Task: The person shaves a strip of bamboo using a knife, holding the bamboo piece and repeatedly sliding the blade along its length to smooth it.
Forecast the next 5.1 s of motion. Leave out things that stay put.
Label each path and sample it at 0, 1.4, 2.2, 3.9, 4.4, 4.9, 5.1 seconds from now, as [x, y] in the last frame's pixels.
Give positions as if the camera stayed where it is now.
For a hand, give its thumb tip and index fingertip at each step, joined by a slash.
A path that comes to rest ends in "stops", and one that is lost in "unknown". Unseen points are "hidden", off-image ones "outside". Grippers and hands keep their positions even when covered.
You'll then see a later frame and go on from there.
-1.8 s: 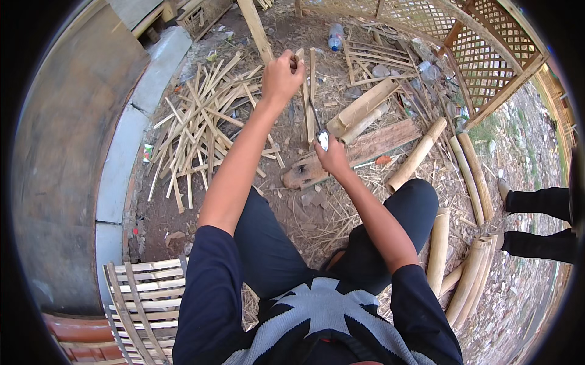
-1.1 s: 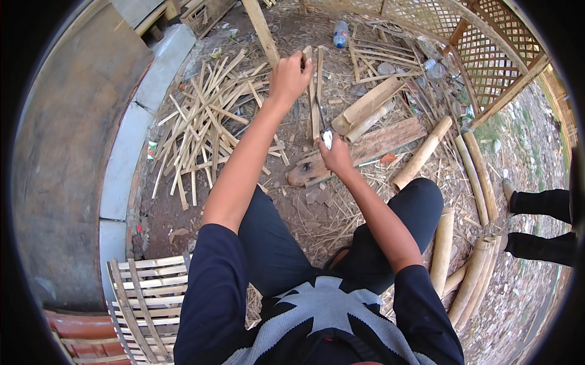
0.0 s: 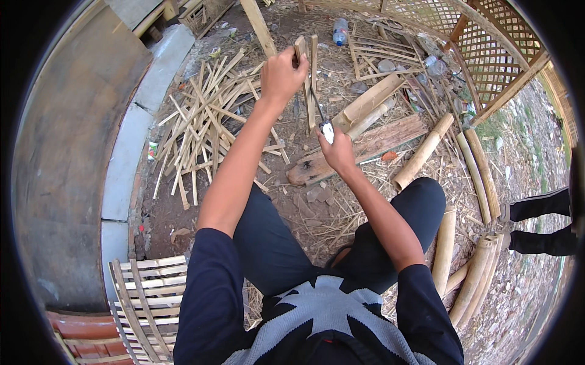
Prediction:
wide bamboo slat: [306, 87] [307, 82] [308, 82] [313, 94] [303, 70] [305, 93] [304, 75]
thin bamboo strip: [314, 73] [316, 66] [318, 68] [321, 84] [313, 54] [312, 81] [312, 60]
left hand: [305, 57]/[297, 61] [309, 53]/[298, 59] [311, 61]/[299, 64] [310, 64]/[298, 62] [300, 39]/[292, 41] [302, 66]/[292, 69] [303, 45]/[294, 48]

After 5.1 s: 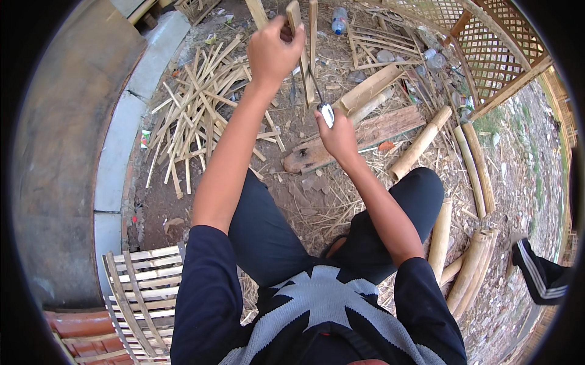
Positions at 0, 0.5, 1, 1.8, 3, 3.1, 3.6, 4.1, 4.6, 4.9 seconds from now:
machete with white handle: [320, 94] [319, 109] [324, 115] [319, 114] [319, 98] [317, 102] [317, 98] [319, 121] [321, 123] [322, 100]
wide bamboo slat: [303, 59] [303, 78] [310, 84] [300, 85] [299, 57] [298, 60] [297, 55] [301, 80] [303, 81] [308, 53]
thin bamboo strip: [313, 44] [311, 68] [318, 73] [307, 73] [311, 44] [310, 48] [307, 43] [309, 70] [311, 72] [322, 45]
left hand: [304, 29]/[295, 31] [302, 52]/[292, 54] [310, 60]/[298, 65] [299, 62]/[288, 63] [303, 24]/[289, 23] [305, 35]/[292, 36] [294, 26]/[287, 27] [301, 68]/[291, 63] [299, 60]/[292, 60] [311, 37]/[304, 36]
right hand: [317, 114]/[329, 118] [317, 124]/[329, 126] [320, 130]/[333, 131] [317, 130]/[330, 133] [315, 121]/[329, 120] [318, 132]/[332, 130] [317, 121]/[330, 122] [319, 140]/[333, 139] [320, 141]/[333, 140] [321, 122]/[333, 125]

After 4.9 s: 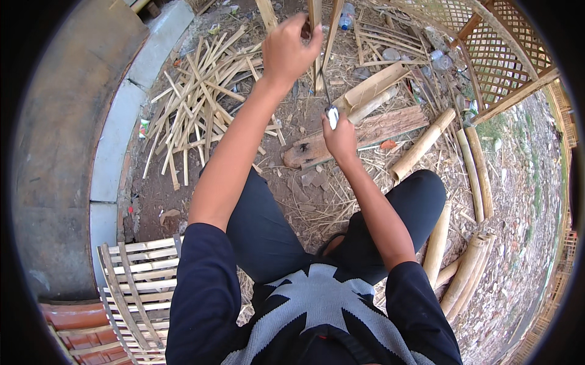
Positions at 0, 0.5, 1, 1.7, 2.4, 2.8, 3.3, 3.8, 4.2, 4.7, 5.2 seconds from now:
machete with white handle: [327, 95] [326, 120] [333, 121] [330, 119] [333, 115] [327, 120] [328, 122] [323, 102] [327, 121] [324, 102] [328, 116]
wide bamboo slat: [316, 46] [308, 77] [327, 75] [319, 71] [320, 67] [311, 73] [310, 71] [304, 45] [310, 70] [308, 44] [300, 57]
thin bamboo strip: [331, 38] [316, 67] [339, 70] [329, 65] [333, 56] [321, 65] [320, 64] [317, 37] [320, 63] [325, 40] [311, 49]
left hand: [320, 29]/[313, 28] [305, 54]/[295, 57] [325, 60]/[313, 57] [317, 45]/[306, 48] [325, 46]/[307, 48] [310, 50]/[301, 50] [311, 59]/[298, 59] [304, 20]/[295, 21] [307, 56]/[297, 52] [325, 30]/[315, 28] [303, 34]/[287, 30]
right hand: [325, 118]/[337, 121] [323, 135]/[335, 136] [328, 136]/[340, 137] [326, 136]/[338, 138] [327, 133]/[339, 134] [326, 136]/[338, 138] [327, 142]/[339, 142] [319, 126]/[331, 129] [323, 141]/[336, 143] [325, 133]/[337, 134] [325, 131]/[337, 132]

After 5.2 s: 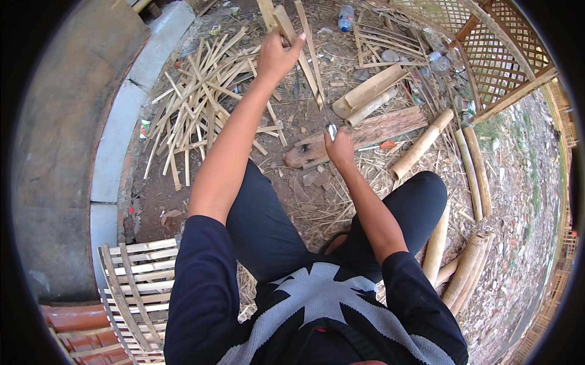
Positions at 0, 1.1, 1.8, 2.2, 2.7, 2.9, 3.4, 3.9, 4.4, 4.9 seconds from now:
machete with white handle: [328, 117] [326, 128] [323, 101] [324, 123] [328, 132] [324, 125] [323, 135] [323, 127] [321, 134] [320, 133]
wide bamboo slat: [302, 59] [308, 75] [309, 44] [304, 68] [314, 70] [310, 64] [303, 74] [259, 88] stops
thin bamboo strip: [312, 51] [317, 69] [323, 39] [312, 60] [324, 66] [319, 58] [362, 77] stops
left hand: [304, 37]/[288, 32] [302, 45]/[292, 46] [313, 11]/[298, 12] [298, 35]/[290, 37] [310, 49]/[300, 41] [304, 37]/[295, 34] [317, 26]/[297, 9] [308, 46]/[296, 30] [304, 89]/[295, 81] [310, 101]/[302, 96]
right hand: [325, 132]/[337, 133] [323, 146]/[335, 147] [320, 127]/[332, 131] [323, 140]/[335, 142] [324, 149]/[336, 150] [322, 144]/[334, 146] [325, 153]/[336, 151] [323, 150]/[335, 153] [321, 162]/[332, 161] [320, 162]/[332, 160]

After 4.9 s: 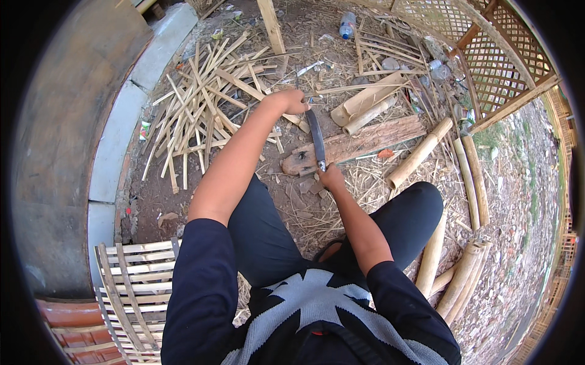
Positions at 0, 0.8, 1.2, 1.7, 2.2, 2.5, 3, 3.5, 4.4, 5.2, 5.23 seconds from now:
thin bamboo strip: [362, 87] [362, 87] [355, 87] [336, 88] [326, 56] [338, 59] [314, 120] [284, 94] [274, 102] [274, 107] [275, 107]
left hand: [307, 110]/[300, 104] [307, 134]/[301, 128] [304, 148]/[298, 144] [301, 147]/[295, 144] [318, 100]/[310, 102] [300, 91]/[291, 90] [280, 121]/[271, 120] [254, 44]/[217, 17] [248, 37]/[248, 62] [254, 43]/[250, 71] [254, 43]/[250, 71]
right hand: [317, 169]/[329, 168] [344, 113]/[349, 107] [342, 98]/[342, 88] [341, 89]/[341, 86] [324, 54]/[328, 57] [340, 56]/[336, 62] [327, 113]/[316, 118] [326, 117]/[314, 114] [317, 164]/[327, 167] stops

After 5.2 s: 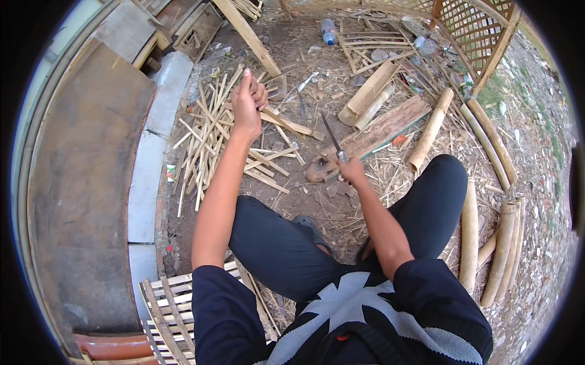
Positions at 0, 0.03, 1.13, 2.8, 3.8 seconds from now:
machete with white handle: [334, 140] [333, 139] [327, 151] [348, 153] [348, 99]
thin bamboo strip: [277, 119] [278, 118] [292, 121] [297, 108] [307, 116]
left hand: [245, 72]/[249, 95] [246, 72]/[249, 95] [268, 64]/[265, 93] [267, 59]/[272, 78] [288, 59]/[290, 78]
right hand: [338, 163]/[343, 166] [339, 164]/[345, 165] [330, 176]/[337, 174] [345, 180]/[352, 179] [345, 148]/[352, 148]

